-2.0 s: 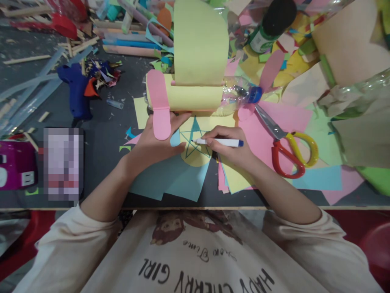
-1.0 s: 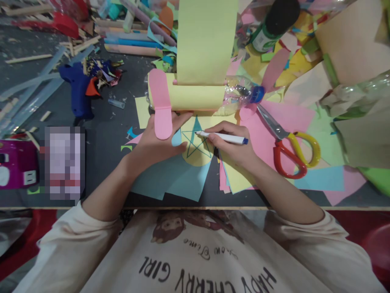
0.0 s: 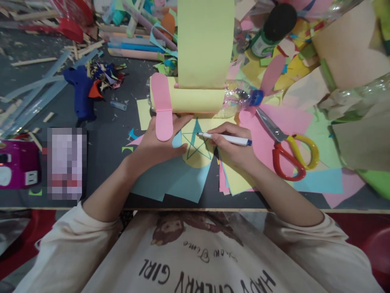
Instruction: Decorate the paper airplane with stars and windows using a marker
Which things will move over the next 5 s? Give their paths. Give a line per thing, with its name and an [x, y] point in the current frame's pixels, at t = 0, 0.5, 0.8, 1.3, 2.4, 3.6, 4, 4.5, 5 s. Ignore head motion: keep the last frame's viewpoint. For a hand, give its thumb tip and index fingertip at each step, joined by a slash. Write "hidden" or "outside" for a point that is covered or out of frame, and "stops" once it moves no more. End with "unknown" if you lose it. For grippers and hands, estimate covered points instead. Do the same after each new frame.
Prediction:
right hand: [208, 137]/[206, 140] [205, 142]/[204, 149] [206, 137]/[206, 143] [204, 141]/[205, 150] [208, 136]/[210, 143] [208, 137]/[209, 143] [208, 135]/[210, 137] [206, 143]/[210, 152] [210, 133]/[212, 138]

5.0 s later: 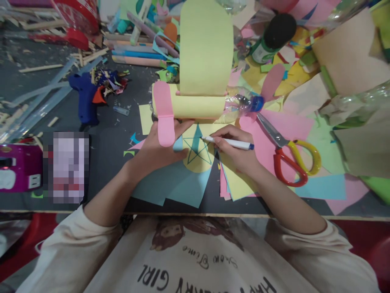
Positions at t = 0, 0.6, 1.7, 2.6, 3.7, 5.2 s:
right hand: [212, 139]/[213, 143] [209, 145]/[212, 153] [207, 144]/[208, 147] [210, 140]/[211, 144] [209, 142]/[211, 148] [210, 143]/[216, 152]

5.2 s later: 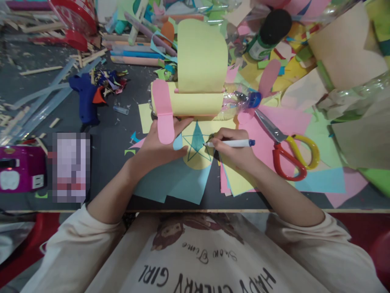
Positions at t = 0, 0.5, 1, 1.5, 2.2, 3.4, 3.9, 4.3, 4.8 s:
white marker with blue end: [230, 143] [232, 141] [231, 142] [233, 139] [235, 138] [220, 157] [223, 152] [220, 153] [219, 158]
plastic bottle airplane with yellow and pink paper: [200, 103] [200, 104] [200, 103] [200, 103] [201, 89] [202, 99] stops
right hand: [210, 140]/[215, 148] [212, 140]/[217, 148] [211, 141]/[216, 149] [215, 132]/[212, 135] [216, 132]/[214, 132] [198, 154]/[200, 158] [199, 151]/[204, 156] [200, 151]/[203, 153] [199, 156]/[204, 163]

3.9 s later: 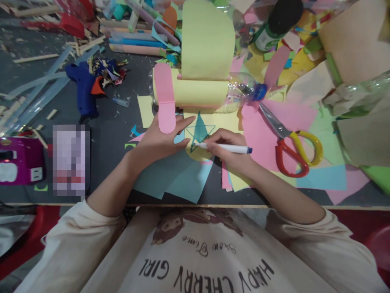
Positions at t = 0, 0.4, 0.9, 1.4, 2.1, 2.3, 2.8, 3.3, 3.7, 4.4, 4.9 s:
white marker with blue end: [225, 147] [222, 149] [220, 154] [224, 147] [222, 152] [224, 152] [224, 150] [226, 147] [225, 149] [225, 150] [222, 155]
right hand: [201, 145]/[206, 151] [202, 146]/[205, 148] [200, 151]/[205, 158] [205, 143]/[208, 149] [200, 152]/[205, 159] [203, 148]/[206, 156] [203, 145]/[209, 155] [206, 141]/[210, 151] [205, 144]/[210, 154] [206, 143]/[212, 155] [203, 151]/[207, 162]

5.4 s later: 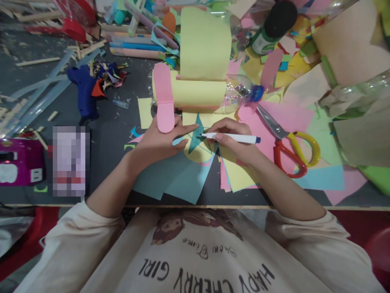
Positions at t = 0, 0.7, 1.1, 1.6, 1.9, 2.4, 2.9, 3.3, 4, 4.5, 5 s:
right hand: [210, 134]/[209, 136] [202, 139]/[211, 147] [206, 140]/[212, 147] [207, 139]/[215, 146] [209, 132]/[216, 138] [205, 135]/[218, 144] [206, 132]/[218, 141] [210, 138]/[222, 144] [207, 132]/[219, 141] [211, 137]/[223, 144] [210, 130]/[221, 140]

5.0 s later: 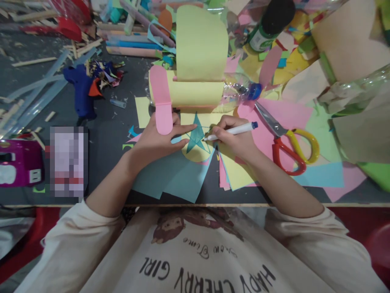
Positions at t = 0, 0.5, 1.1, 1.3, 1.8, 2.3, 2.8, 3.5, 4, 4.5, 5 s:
right hand: [208, 128]/[220, 138] [209, 139]/[223, 143] [206, 130]/[219, 139] [210, 136]/[222, 142] [209, 128]/[220, 137] [211, 136]/[222, 142] [213, 130]/[224, 138] [212, 141]/[224, 143] [210, 127]/[219, 136] [214, 133]/[226, 138] [212, 132]/[224, 139]

